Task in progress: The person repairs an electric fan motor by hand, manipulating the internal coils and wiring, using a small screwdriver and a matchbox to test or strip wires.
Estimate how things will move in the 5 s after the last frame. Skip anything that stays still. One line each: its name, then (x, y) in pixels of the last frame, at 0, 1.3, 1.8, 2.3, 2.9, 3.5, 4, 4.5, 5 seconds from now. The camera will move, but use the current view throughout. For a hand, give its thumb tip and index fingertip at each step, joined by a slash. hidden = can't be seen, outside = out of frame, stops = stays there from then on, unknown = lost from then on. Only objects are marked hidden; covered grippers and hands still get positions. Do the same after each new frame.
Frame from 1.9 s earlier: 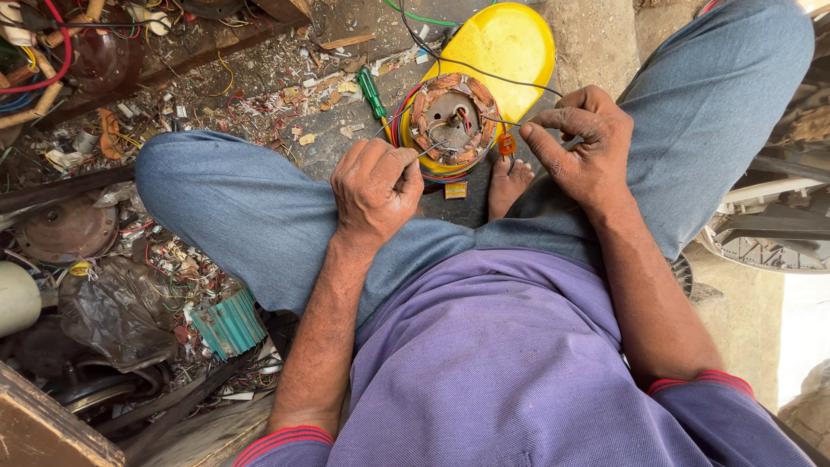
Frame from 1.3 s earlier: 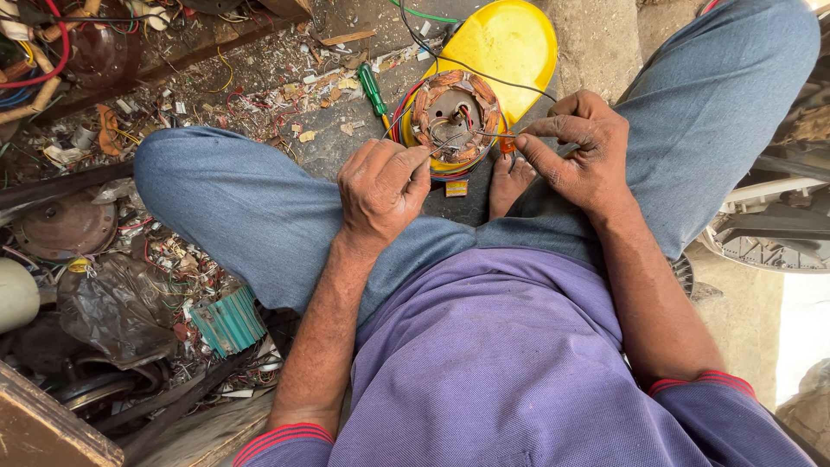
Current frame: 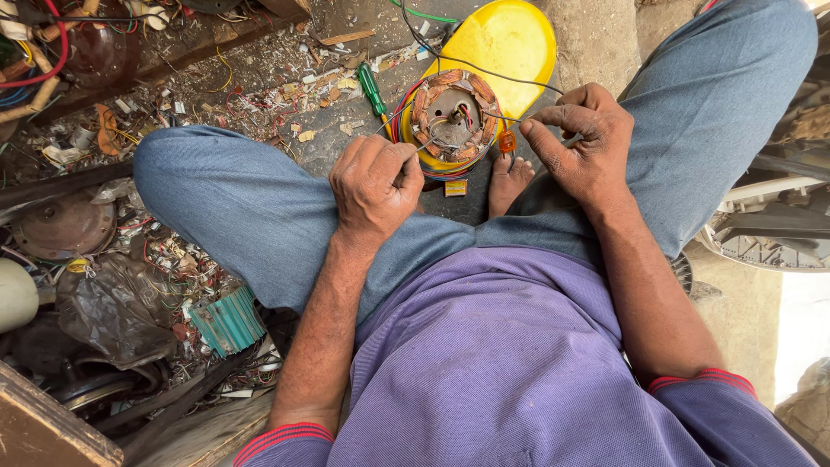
black test lead wire: (421, 148) (433, 168) (429, 154) (428, 158) (432, 153) (426, 150) stops
left hand: (413, 156)/(411, 155) (420, 178)/(418, 175) (419, 162)/(415, 159) (417, 166)/(413, 163) (420, 161)/(418, 158) (416, 158)/(412, 155) stops

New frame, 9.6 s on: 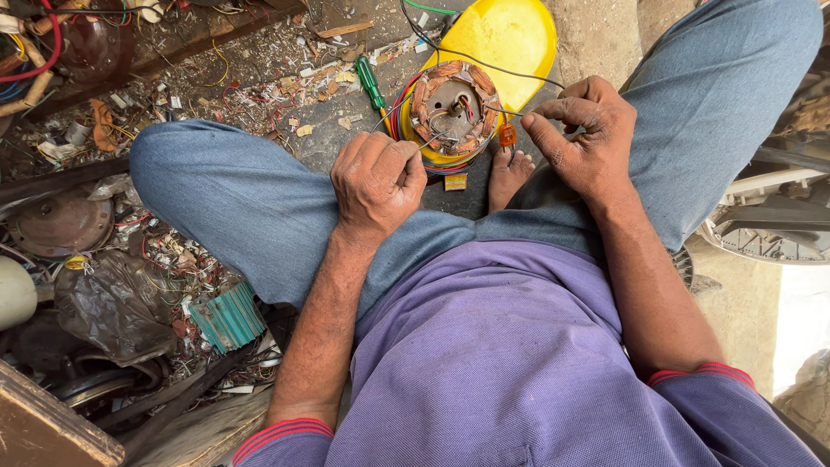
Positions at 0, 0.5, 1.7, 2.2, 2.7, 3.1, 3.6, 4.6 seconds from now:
black test lead wire: (425, 145) (411, 139) (432, 155) (432, 157) (418, 154) (451, 166) stops
black test lead wire: (510, 113) (514, 111) (533, 140) (512, 138) (530, 116) (493, 156) (483, 165) (493, 165)
left hand: (416, 154)/(412, 154) (400, 148)/(396, 143) (420, 167)/(417, 154) (419, 165)/(419, 159) (410, 165)/(406, 156) (455, 182)/(447, 174) (447, 178)/(430, 190) (445, 177)/(427, 188)
right hand: (527, 121)/(539, 107) (535, 119)/(544, 110) (549, 155)/(549, 145) (532, 150)/(535, 139) (545, 140)/(545, 137) (498, 180)/(496, 173) (496, 182)/(502, 187) (505, 183)/(514, 190)

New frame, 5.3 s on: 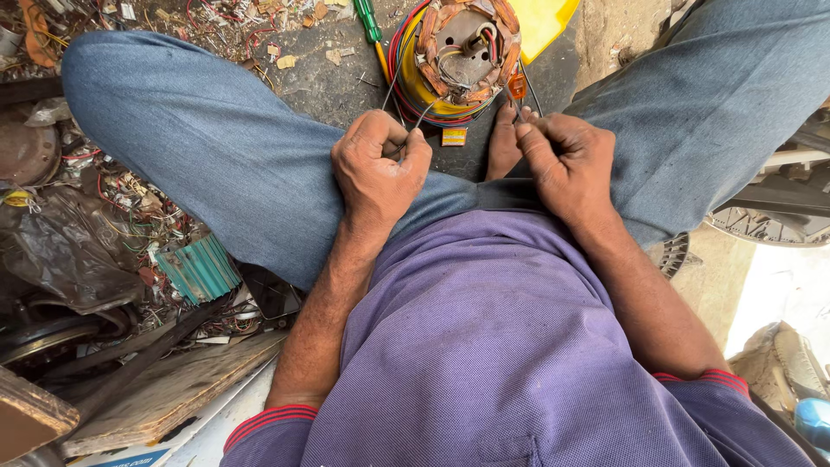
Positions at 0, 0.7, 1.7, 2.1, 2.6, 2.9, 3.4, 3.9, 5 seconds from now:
black test lead wire: (423, 114) (415, 111) (422, 123) (422, 124) (423, 121) (422, 122) (423, 87) outside outside
black test lead wire: (516, 108) (533, 99) (531, 100) (529, 100) (507, 121) (503, 131) (542, 66) outside outside
left hand: (417, 131)/(396, 149) (409, 127)/(390, 144) (414, 139)/(395, 153) (414, 140)/(394, 155) (414, 140)/(394, 154) (414, 137)/(394, 153) (422, 106)/(415, 93) outside unknown
right hand: (523, 129)/(526, 134) (541, 125)/(536, 135) (538, 124)/(534, 133) (537, 124)/(533, 133) (519, 148)/(521, 148) (519, 157)/(521, 155) (561, 100)/(549, 99) outside outside

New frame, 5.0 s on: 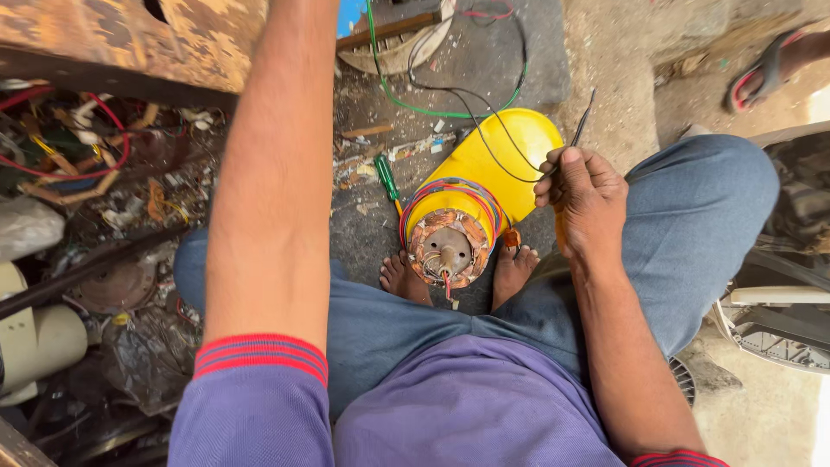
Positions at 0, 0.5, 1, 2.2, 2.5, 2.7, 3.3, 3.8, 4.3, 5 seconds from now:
black test lead wire: (499, 123) (498, 121) (465, 139) (389, 201) stops
black test lead wire: (580, 127) (576, 117) (513, 134) (450, 201) stops
green wire with white plug: (396, 101) (398, 116) (400, 131) (261, 232) stops
right hand: (571, 152)/(554, 157) (568, 149)/(550, 154) (509, 164)/(500, 164) (421, 281)/(433, 252) (415, 271)/(424, 256) (419, 268)/(427, 256) (419, 268)/(426, 256) (418, 269)/(425, 257) (421, 270)/(425, 259) (426, 272)/(433, 250)

